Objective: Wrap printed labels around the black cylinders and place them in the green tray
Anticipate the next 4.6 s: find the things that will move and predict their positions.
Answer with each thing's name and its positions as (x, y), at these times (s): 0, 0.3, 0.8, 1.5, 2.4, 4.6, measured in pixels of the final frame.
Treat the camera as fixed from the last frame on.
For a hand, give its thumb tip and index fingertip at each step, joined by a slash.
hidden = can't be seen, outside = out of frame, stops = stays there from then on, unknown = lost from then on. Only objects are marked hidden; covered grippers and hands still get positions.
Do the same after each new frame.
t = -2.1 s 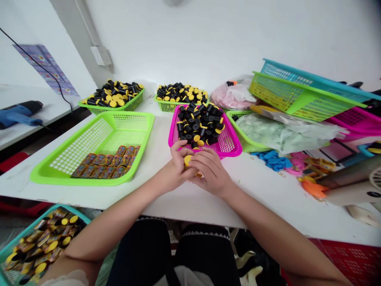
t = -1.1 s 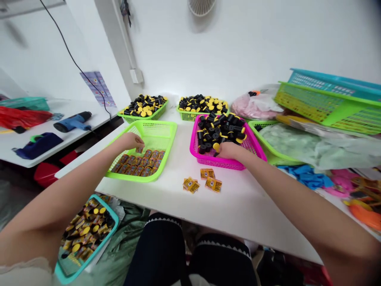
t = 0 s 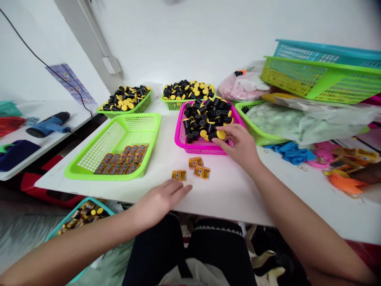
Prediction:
black cylinder with yellow cap: (218, 135) (216, 135) (214, 140) (212, 146) (201, 154) hidden
orange printed label: (190, 172) (204, 146) (203, 151) (205, 154) (200, 158) hidden
left hand: (177, 194)/(191, 190) (199, 151)/(203, 140) (205, 153)/(202, 145) (203, 157)/(193, 133) (205, 162)/(188, 132) unknown
right hand: (215, 139)/(216, 130) (215, 139)/(216, 129) (215, 142)/(216, 131) (210, 152)/(211, 142) (200, 169)/(198, 148) (221, 141)/(218, 136)

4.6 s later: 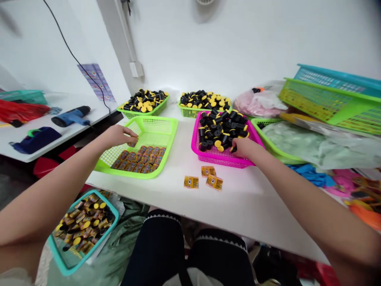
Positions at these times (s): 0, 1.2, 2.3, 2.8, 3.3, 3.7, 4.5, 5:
black cylinder with yellow cap: (234, 147) (239, 148) (243, 150) (230, 159) (222, 163) (217, 165) (192, 167) (127, 138)
orange printed label: (191, 182) (191, 188) (219, 158) (217, 162) (215, 166) (215, 167) (190, 170) (127, 140)
right hand: (234, 153)/(231, 148) (236, 151)/(237, 142) (244, 151)/(245, 142) (230, 157)/(228, 152) (225, 165)/(221, 155) (221, 175)/(218, 163) (235, 147)/(233, 142) (217, 145)/(216, 140)

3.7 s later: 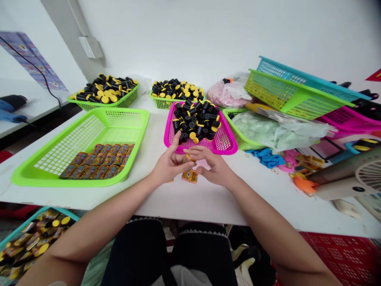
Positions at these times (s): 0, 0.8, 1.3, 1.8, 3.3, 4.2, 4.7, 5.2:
black cylinder with yellow cap: (189, 159) (161, 166) (81, 137) hidden hidden hidden hidden hidden
black cylinder with yellow cap: hidden hidden (192, 134) (206, 141) (210, 141) (204, 151) (201, 155) (202, 160)
orange printed label: (188, 161) (161, 170) (86, 139) hidden hidden hidden hidden hidden
orange printed label: hidden hidden (165, 177) (165, 177) (191, 157) (192, 154) (189, 156) (193, 162)
left hand: (193, 164)/(179, 133) (168, 170)/(164, 159) (92, 139)/(88, 136) (94, 130)/(91, 129) (196, 157)/(191, 156) (189, 155)/(187, 166) (196, 162)/(194, 136) (198, 168)/(200, 145)
right hand: (193, 169)/(190, 157) (206, 138)/(205, 134) (192, 138)/(191, 132) (209, 145)/(212, 137) (212, 145)/(214, 134) (209, 150)/(205, 144) (204, 163)/(202, 149) (205, 161)/(199, 154)

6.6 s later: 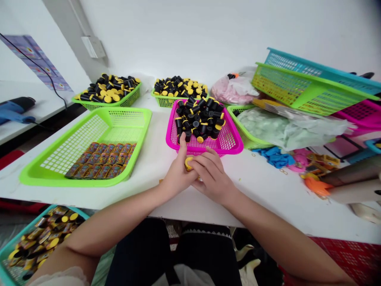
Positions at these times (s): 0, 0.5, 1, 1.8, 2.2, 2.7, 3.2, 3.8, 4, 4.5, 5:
black cylinder with yellow cap: (189, 164) (189, 164) (189, 162) (131, 130) (135, 137) (136, 141) stops
black cylinder with yellow cap: hidden hidden hidden (204, 134) (205, 134) (212, 135) (210, 138) (213, 135) (217, 136) (209, 148) (209, 146)
orange printed label: (187, 168) (185, 166) (183, 165) (131, 132) (133, 136) (136, 141) stops
orange printed label: (168, 186) (168, 186) (168, 186) (168, 186) (168, 186) (170, 183) (165, 184) (196, 142) (196, 150) (197, 153) (199, 150)
left hand: (199, 170)/(184, 134) (198, 170)/(184, 133) (201, 170)/(200, 141) (136, 129)/(135, 129) (141, 139)/(141, 136) (176, 215)/(172, 186) (151, 202)/(168, 192) (199, 151)/(191, 148) (200, 151)/(192, 152) (191, 154)/(200, 146) (196, 155)/(203, 149)
right hand: (190, 174)/(188, 164) (189, 176)/(185, 166) (193, 173)/(190, 163) (201, 139)/(201, 134) (206, 140)/(203, 135) (211, 141)/(212, 130) (209, 144)/(208, 133) (213, 141)/(216, 130) (220, 137)/(218, 129) (216, 145)/(211, 139) (214, 141)/(212, 141)

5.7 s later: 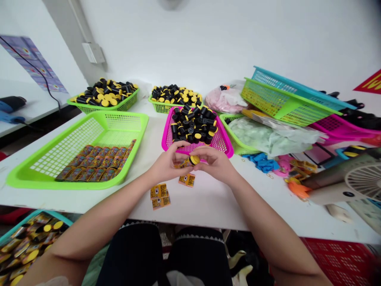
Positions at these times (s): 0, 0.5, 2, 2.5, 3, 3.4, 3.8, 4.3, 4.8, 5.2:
black cylinder with yellow cap: (193, 160) (187, 154) (108, 133) (125, 142) stops
black cylinder with yellow cap: hidden hidden hidden (182, 142) (210, 146) (206, 150) (205, 150) (205, 150) (205, 150) (202, 155)
orange printed label: (186, 162) (185, 158) hidden (125, 143) stops
orange printed label: (158, 191) (158, 191) (158, 191) (158, 191) (163, 189) (161, 212) (162, 179) (155, 183) (182, 162) (192, 167)
orange printed label: (161, 202) (161, 202) (161, 202) (161, 202) (166, 200) (165, 218) (163, 213) (161, 207) stops
left hand: (193, 169)/(191, 146) (192, 162)/(178, 138) (128, 136)/(126, 137) (133, 142)/(131, 141) (164, 212)/(166, 191) (143, 230)/(166, 211) (147, 190)/(163, 179) (142, 191)/(157, 189) (189, 164)/(189, 158) (189, 170)/(189, 146)
right hand: (193, 168)/(192, 155) (185, 170)/(187, 149) (181, 145)/(176, 137) (186, 144)/(181, 144) (204, 150)/(207, 141) (201, 154)/(202, 145) (201, 154)/(201, 145) (201, 154)/(201, 145) (204, 154)/(208, 145) (209, 150)/(212, 157)

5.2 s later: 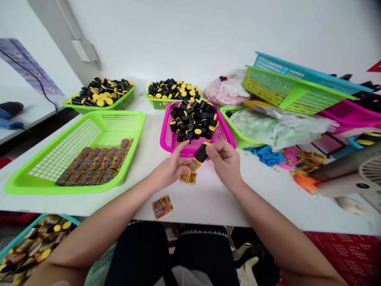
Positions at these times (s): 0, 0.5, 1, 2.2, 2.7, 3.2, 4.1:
black cylinder with yellow cap: (202, 153) (194, 156) (189, 160) (177, 170) (178, 172) (179, 169) (113, 141)
orange printed label: (192, 164) (187, 162) (180, 162) hidden hidden hidden hidden
left hand: (189, 167)/(188, 143) (189, 166)/(181, 137) (189, 168)/(186, 141) (192, 180)/(188, 150) (191, 183)/(186, 152) (191, 178)/(185, 149) (121, 144)/(117, 141)
right hand: (209, 147)/(212, 154) (194, 159)/(198, 157) (190, 165)/(188, 155) (179, 185)/(174, 172) (181, 185)/(175, 177) (181, 181)/(176, 170) (185, 143)/(184, 139)

